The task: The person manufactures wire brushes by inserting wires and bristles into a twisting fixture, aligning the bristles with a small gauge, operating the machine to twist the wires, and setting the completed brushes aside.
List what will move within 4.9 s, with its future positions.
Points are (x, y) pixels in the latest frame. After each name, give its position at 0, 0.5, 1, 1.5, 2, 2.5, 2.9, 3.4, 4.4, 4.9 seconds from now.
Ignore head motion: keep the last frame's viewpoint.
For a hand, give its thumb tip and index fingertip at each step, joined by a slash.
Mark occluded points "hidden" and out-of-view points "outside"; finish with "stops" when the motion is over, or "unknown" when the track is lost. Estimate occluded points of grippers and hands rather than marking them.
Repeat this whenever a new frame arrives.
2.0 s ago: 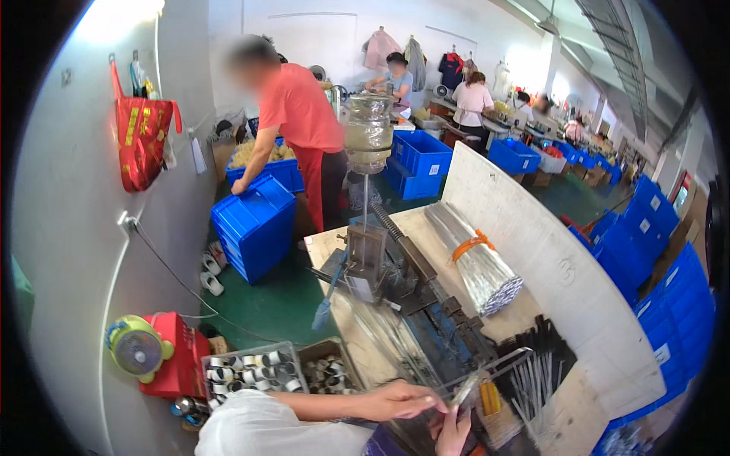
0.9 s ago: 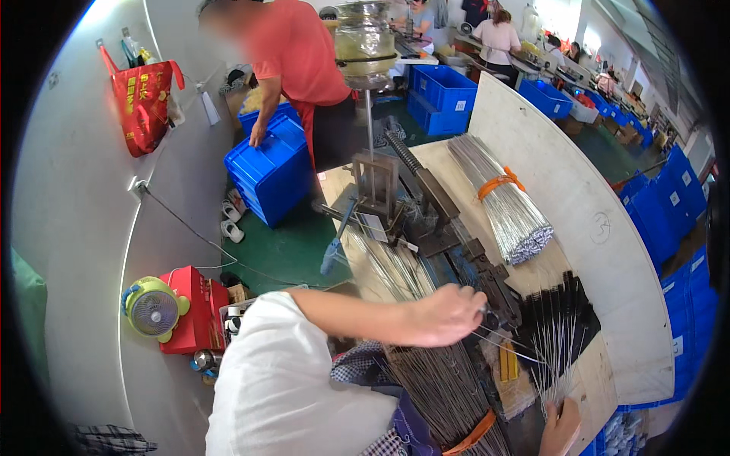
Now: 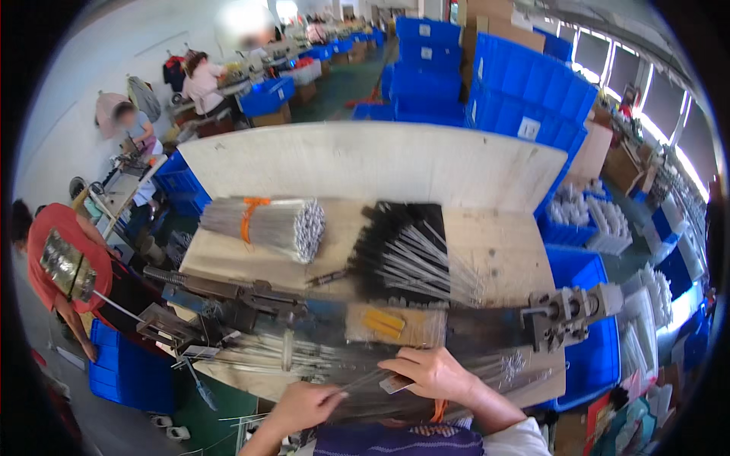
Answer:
small metal gauge plate: (395, 383) (391, 373) (400, 374) stops
left hand: (338, 398)/(335, 395) (323, 371)/(311, 364) (378, 446)/outside outside outside outside outside outside (399, 450)/outside (396, 448)/outside
right hand: (395, 382)/(385, 362) (400, 369)/(392, 367) (410, 369)/(399, 366) stops

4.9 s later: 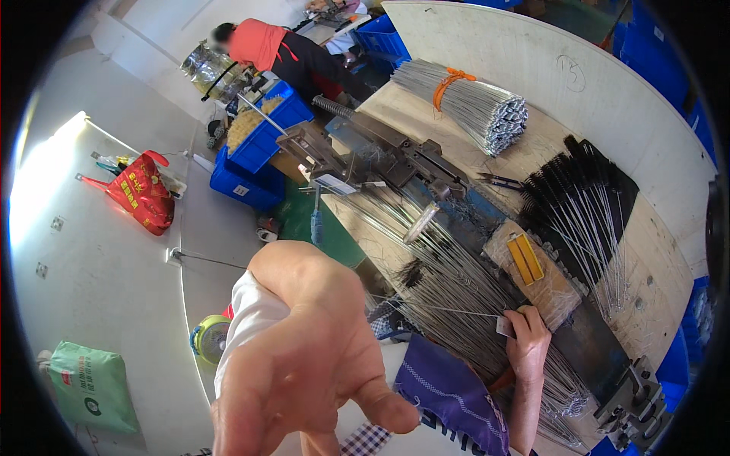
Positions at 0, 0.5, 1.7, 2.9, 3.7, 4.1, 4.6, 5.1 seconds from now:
left hand: (438, 411)/outside (424, 417)/outside (425, 417)/outside (427, 416)/outside (434, 399)/outside (458, 219)/(483, 215) (465, 230)/(476, 237) (476, 313)/(485, 323)
right hand: (515, 333)/(511, 315) (515, 333)/(510, 315) (516, 329)/(511, 315) (515, 334)/(511, 314) (516, 333)/(512, 314) (510, 329)/(508, 319) (509, 327)/(509, 315) (526, 323)/(522, 310)

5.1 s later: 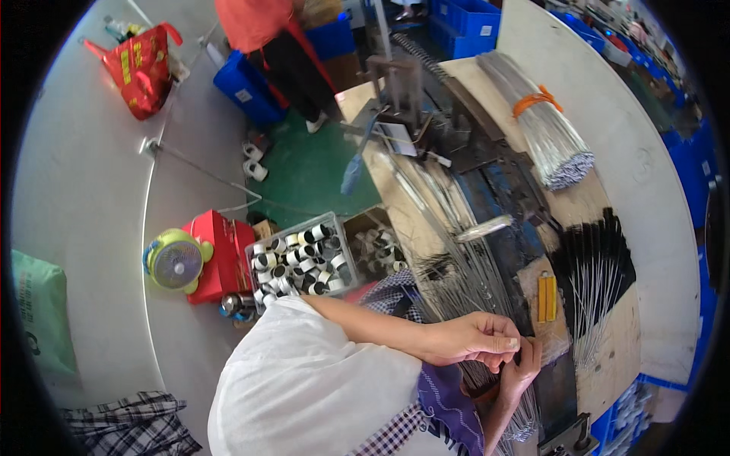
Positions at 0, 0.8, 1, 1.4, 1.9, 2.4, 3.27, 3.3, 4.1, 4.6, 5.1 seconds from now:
small metal gauge plate: hidden hidden hidden hidden (526, 406) (545, 368) (569, 293) (567, 291) (545, 255) (564, 302) (577, 343)
yellow bristle holder: (546, 298) (546, 298) (546, 298) (546, 298) (546, 298) (546, 298) (546, 298) (546, 298) (541, 299) (538, 300) (578, 325)
U-shaped brush wire: hidden hidden hidden hidden (495, 348) (531, 339) (612, 356) (608, 348) (576, 314) (588, 324) (588, 324)
silver clamp lever handle: (485, 228) (485, 228) (485, 228) (485, 228) (485, 228) (485, 228) hidden hidden (504, 247) (498, 249) (498, 249)
left hand: (513, 340)/(514, 350) (449, 329)/(460, 341) (449, 330)/(459, 343) (447, 331)/(458, 342) (459, 350)/(495, 324) (462, 324)/(462, 326) (565, 233)/(575, 232) (566, 216)/(577, 217) (502, 271)/(503, 254) (414, 156)/(417, 174) (406, 167)/(406, 183)
right hand: (516, 349)/(518, 336) (538, 353)/(538, 354) (538, 355)/(539, 354) (536, 351)/(537, 350) (536, 397)/(547, 376) (547, 398)/(572, 388) (574, 298)/(587, 282) (575, 290)/(588, 274) (553, 259)/(557, 246) (547, 322)/(547, 318) (580, 343)/(583, 347)

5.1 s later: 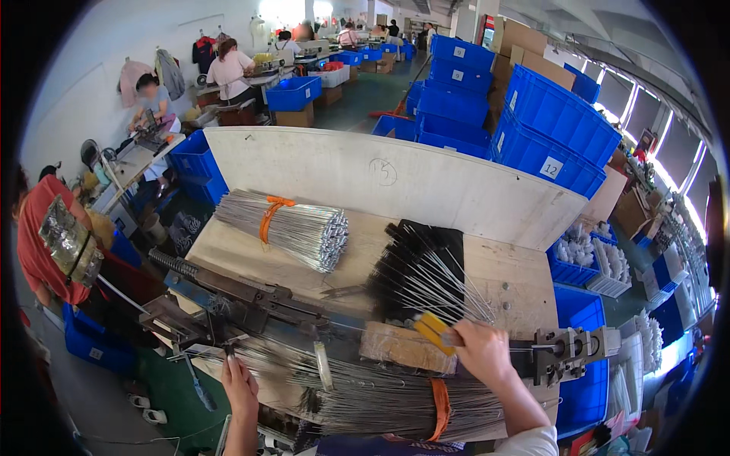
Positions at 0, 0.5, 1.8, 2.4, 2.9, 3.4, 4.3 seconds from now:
small metal gauge plate: (452, 337) (464, 311) hidden (356, 317) stops
yellow bristle holder: (435, 332) (439, 317) (379, 325) (362, 326) (358, 319) (362, 325) (363, 324)
tuft of black bristles: hidden hidden (375, 323) (359, 327) (354, 324) (360, 326) (361, 327)
left hand: (231, 353)/(241, 364) (419, 333)/(419, 347) (334, 323)/(396, 322) (314, 316)/(367, 318) stops
right hand: (453, 335)/(459, 333) (448, 316)/(450, 324) (393, 351)/(373, 332) (375, 319)/(373, 314) (381, 340)/(371, 336) (383, 323)/(379, 317) (380, 322)/(378, 318)

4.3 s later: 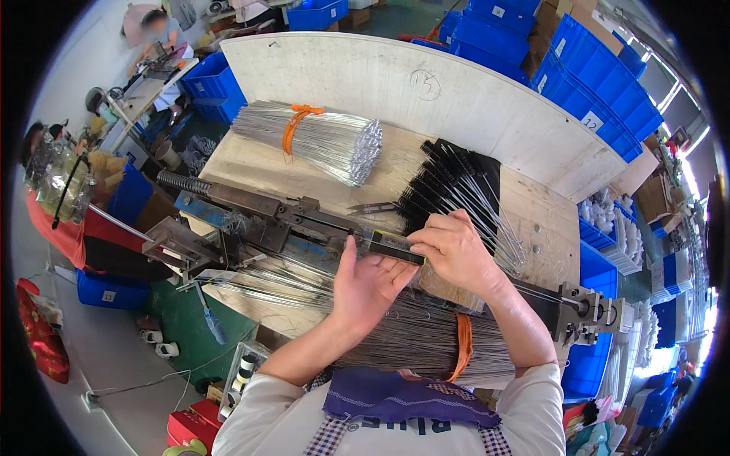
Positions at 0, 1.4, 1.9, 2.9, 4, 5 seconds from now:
small metal gauge plate: (395, 242) hidden (431, 323) (452, 291) (494, 259) (452, 273)
yellow bristle holder: (396, 249) (419, 275) stops
U-shaped brush wire: hidden hidden hidden (402, 395) (433, 307) (535, 321)
silver clamp lever handle: (363, 291) (363, 291) (363, 291) (363, 291) (343, 278) (328, 280)
tuft of black bristles: (396, 252) (423, 257) (423, 257) (423, 257) (424, 258) hidden
left hand: (349, 236)/(404, 243) (412, 295)/(414, 279) (197, 317)/(165, 302) (374, 336)/(388, 332) (340, 302)/(335, 296) (461, 333)/(444, 332)
right hand: (418, 248)/(416, 243) (434, 331)/(429, 323) (446, 328)/(444, 318) (461, 304)/(453, 288) (488, 270)/(498, 260) (574, 243)/(575, 239)

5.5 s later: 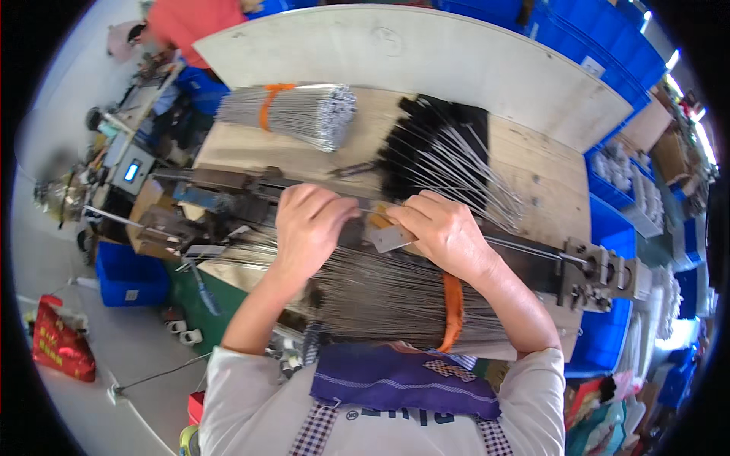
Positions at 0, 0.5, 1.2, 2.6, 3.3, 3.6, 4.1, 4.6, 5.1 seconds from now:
small metal gauge plate: (389, 238) (334, 208) hidden (424, 178) (384, 196) (344, 196) (368, 204) (363, 202) (347, 196)
yellow bristle holder: (381, 217) (391, 220) (402, 224) (394, 213) (391, 213) (366, 214) (361, 204) (359, 207) (356, 210)
U-shaped brush wire: (462, 231) (405, 213) (370, 224) stops
silver clamp lever handle: (300, 241) (306, 236) (318, 251) (318, 251) (318, 251) hidden hidden hidden hidden
tuft of black bristles: hidden hidden hidden (380, 207) (378, 211) (348, 210) (357, 209) stops
left hand: (354, 216)/(354, 212) (318, 239)/(329, 241) (234, 237)/(245, 240) (371, 211)/(401, 227) (331, 204)/(409, 205) (305, 201)/(371, 200) (306, 198)/(371, 200) (311, 197)/(372, 197) (300, 202)/(363, 199)
right hand: (409, 230)/(397, 214) (344, 213)/(341, 205) (413, 221)/(414, 211) (410, 202)/(397, 202) (403, 202)/(396, 193) (363, 200)/(361, 193) (389, 207)/(382, 199) (386, 204)/(378, 198) (370, 193)/(366, 182)

